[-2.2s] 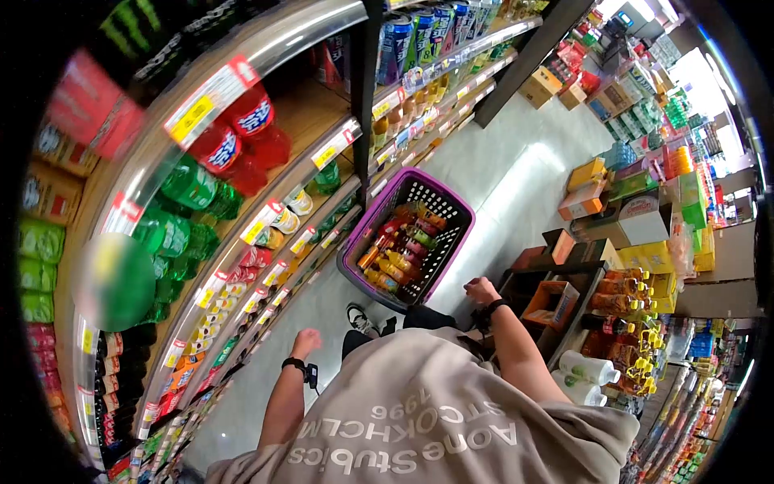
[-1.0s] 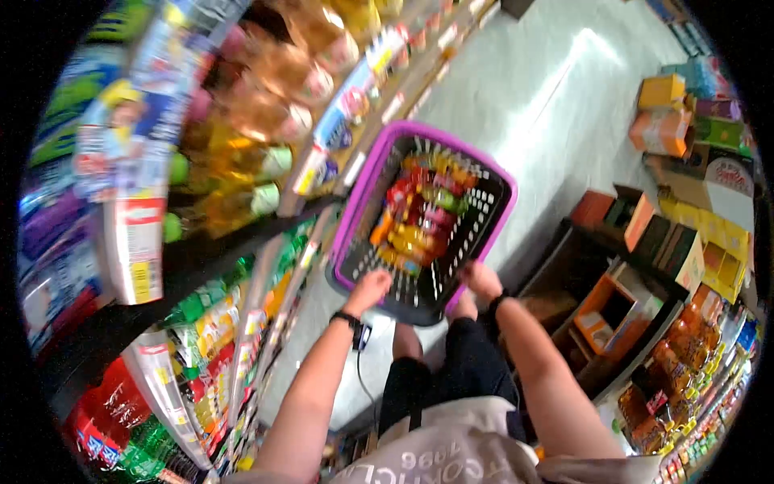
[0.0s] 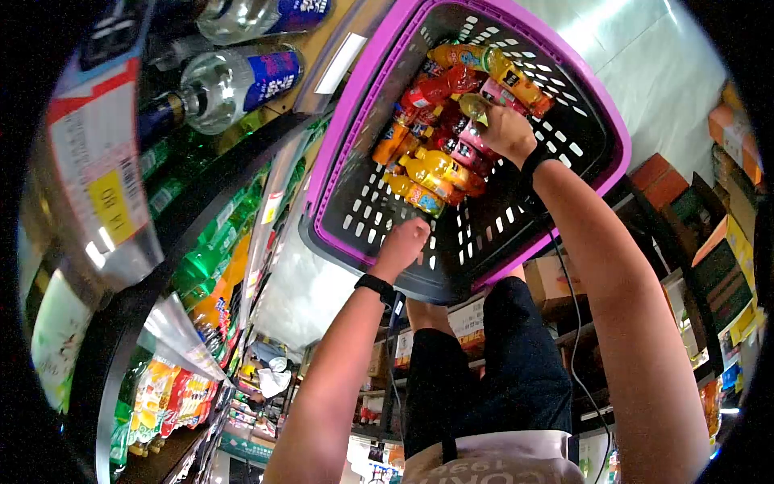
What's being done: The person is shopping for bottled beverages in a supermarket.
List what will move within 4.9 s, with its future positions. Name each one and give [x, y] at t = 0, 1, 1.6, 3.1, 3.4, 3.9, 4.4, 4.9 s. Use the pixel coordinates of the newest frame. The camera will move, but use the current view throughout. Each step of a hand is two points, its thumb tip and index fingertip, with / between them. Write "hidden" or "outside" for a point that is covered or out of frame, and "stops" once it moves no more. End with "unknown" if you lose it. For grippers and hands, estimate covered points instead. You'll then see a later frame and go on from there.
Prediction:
red Fanta bottle with blue cap: [438, 87] [438, 87] [428, 111] [424, 279] [416, 310] [498, 406] outside outside
left hand: [427, 231]/[427, 235] [443, 229]/[443, 226] [438, 226]/[438, 225] [317, 335]/[320, 332] [287, 357]/[289, 348] [280, 444]/[281, 425] outside outside
right hand: [474, 129]/[486, 120] [456, 78]/[453, 63] [440, 129]/[455, 109] [404, 308]/[426, 311] [407, 342]/[432, 343] [426, 429]/[445, 406] outside outside

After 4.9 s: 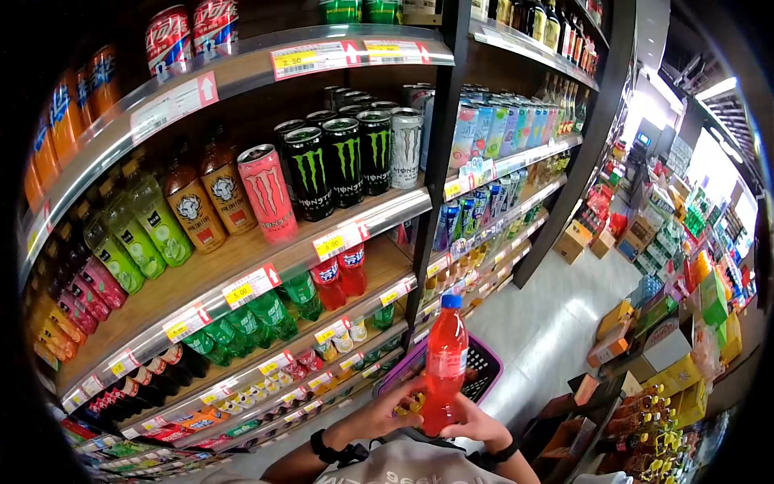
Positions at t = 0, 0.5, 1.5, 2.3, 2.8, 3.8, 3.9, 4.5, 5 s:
red Fanta bottle with blue cap: [445, 365] [467, 360] [472, 379] [445, 392] [439, 403] [459, 399] [460, 398] [479, 386] [470, 384]
left hand: [422, 419]/[427, 381] [467, 418]/[453, 368] [477, 432]/[451, 379] [439, 446]/[425, 393] [448, 432]/[431, 383] [485, 408]/[480, 370] [485, 406]/[481, 369] [498, 389]/[497, 359] [494, 385]/[486, 355]
right hand: [441, 431]/[434, 388] [468, 419]/[451, 393] [465, 423]/[452, 408] [441, 432]/[429, 415] [440, 441]/[427, 418] [457, 440]/[440, 396] [458, 436]/[445, 388] [468, 426]/[464, 414] [471, 421]/[467, 415]

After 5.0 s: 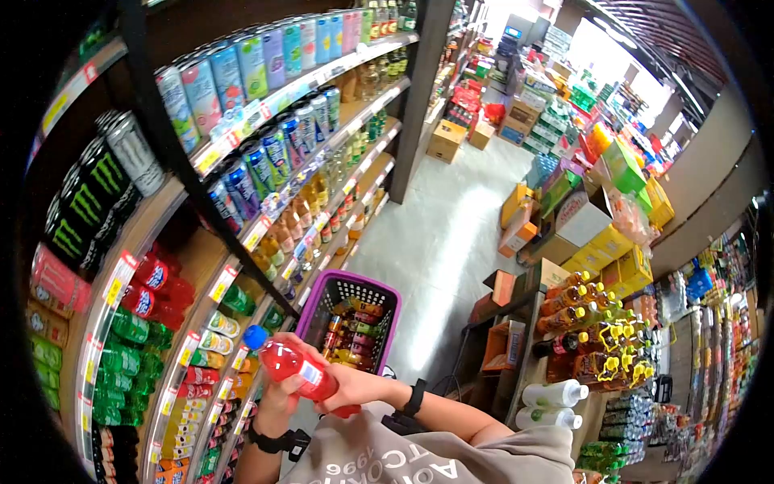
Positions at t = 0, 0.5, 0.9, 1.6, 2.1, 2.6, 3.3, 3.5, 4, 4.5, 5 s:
red Fanta bottle with blue cap: [298, 370] [310, 358] [299, 373] [253, 387] [224, 407] [223, 415] [246, 408] [257, 406] [277, 401] [285, 389] [269, 384]
left hand: [301, 378]/[294, 338] [310, 365]/[297, 327] [275, 370]/[271, 335] [222, 372]/[243, 356] [187, 390]/[209, 374] [194, 410]/[208, 390] [211, 394]/[237, 378] [222, 387]/[248, 370] [248, 396]/[268, 364] [257, 384]/[272, 353] [280, 414]/[263, 364]
right hand: [319, 410]/[318, 400] [333, 400]/[333, 384] [326, 403]/[308, 397] [304, 414]/[275, 383] [283, 438]/[260, 415] [264, 453]/[250, 427] [288, 454]/[271, 420] [294, 455]/[281, 422] [316, 448]/[298, 428] [329, 434]/[309, 418] [321, 436]/[295, 418]

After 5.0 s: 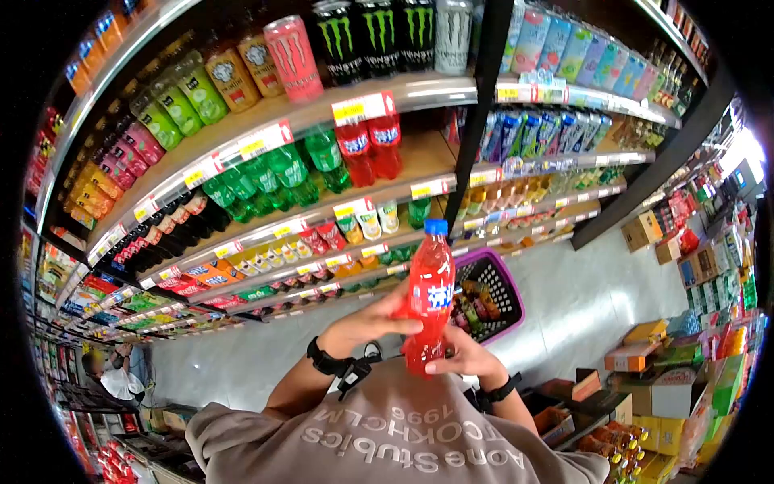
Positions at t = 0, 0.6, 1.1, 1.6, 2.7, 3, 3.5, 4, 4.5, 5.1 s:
red Fanta bottle with blue cap: [429, 296] [413, 290] [438, 289] [567, 308] [537, 274] [512, 257] [522, 263] [537, 283] [564, 298] [572, 306]
left hand: [423, 328]/[438, 277] [410, 330]/[422, 272] [432, 325]/[448, 272] [440, 321]/[461, 282] [390, 293]/[409, 275] [360, 286]/[382, 267] [368, 292]/[387, 273] [391, 295]/[409, 281] [406, 292]/[424, 279] [419, 289]/[436, 278]
right hand: [423, 370]/[413, 338] [412, 362]/[405, 330] [424, 362]/[420, 328] [519, 350]/[522, 307] [532, 331]/[515, 298] [509, 318]/[493, 285] [520, 321]/[501, 290] [532, 339]/[514, 305] [549, 355]/[533, 315] [557, 355]/[544, 316]

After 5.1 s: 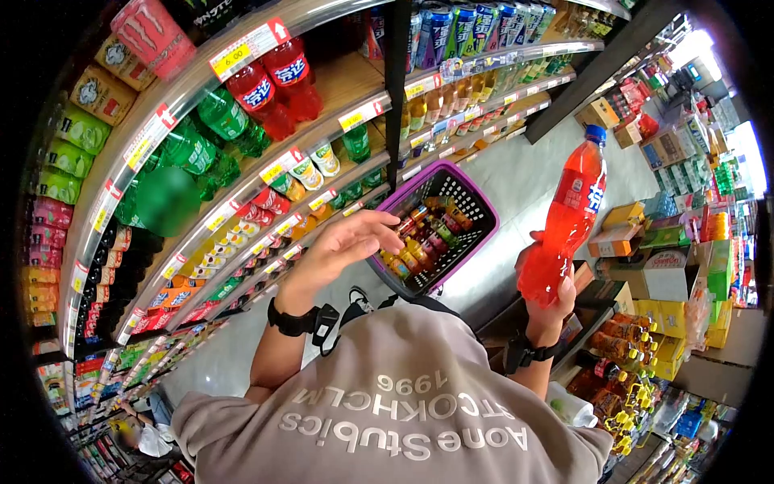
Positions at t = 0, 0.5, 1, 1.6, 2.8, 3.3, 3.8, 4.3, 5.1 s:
red Fanta bottle with blue cap: [570, 215] [555, 177] [545, 161] [580, 232] [477, 184] [460, 190] [451, 225] [439, 229] [467, 211]
left hand: [379, 241]/[397, 220] [352, 256]/[372, 230] [286, 313]/[301, 276] [371, 471]/[361, 455] [321, 363]/[318, 356] [328, 332]/[329, 322] [370, 328]/[383, 306] [383, 317]/[397, 293] [405, 472]/outside
right hand: [568, 279]/[536, 231] [541, 232]/[517, 187] [533, 221]/[503, 166] [571, 260]/[554, 216] [449, 249]/[439, 193] [438, 265]/[434, 210] [440, 300]/[437, 271] [427, 308]/[426, 269] [463, 299]/[469, 254]

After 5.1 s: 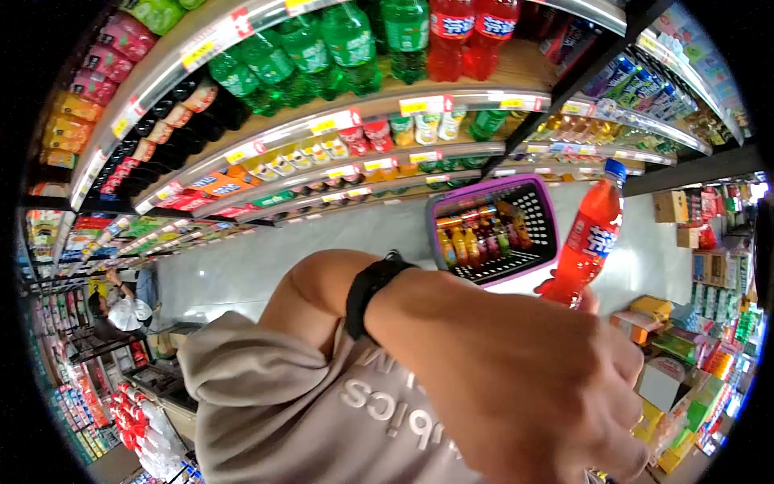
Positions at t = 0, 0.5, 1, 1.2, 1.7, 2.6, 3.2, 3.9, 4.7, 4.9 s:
red Fanta bottle with blue cap: [590, 236] [577, 246] [589, 256] [601, 258] [641, 285] [646, 301] [634, 300] [601, 280] [569, 266] [575, 267]
left hand: [565, 476]/outside [582, 465]/[615, 483] [607, 467]/outside [617, 435]/[662, 456] [572, 261]/[595, 241] [559, 275]/[569, 256] [559, 308]/[568, 282] [546, 302]/[566, 276] [532, 312]/[537, 288] [537, 313]/[544, 287]
right hand: [559, 315]/[566, 274] [559, 309]/[554, 281] [571, 317]/[561, 286] [582, 317]/[574, 290] [612, 328]/[600, 288] [602, 333]/[605, 301] [590, 335]/[597, 302] [560, 336]/[564, 303] [529, 333]/[533, 295] [533, 330]/[538, 293]

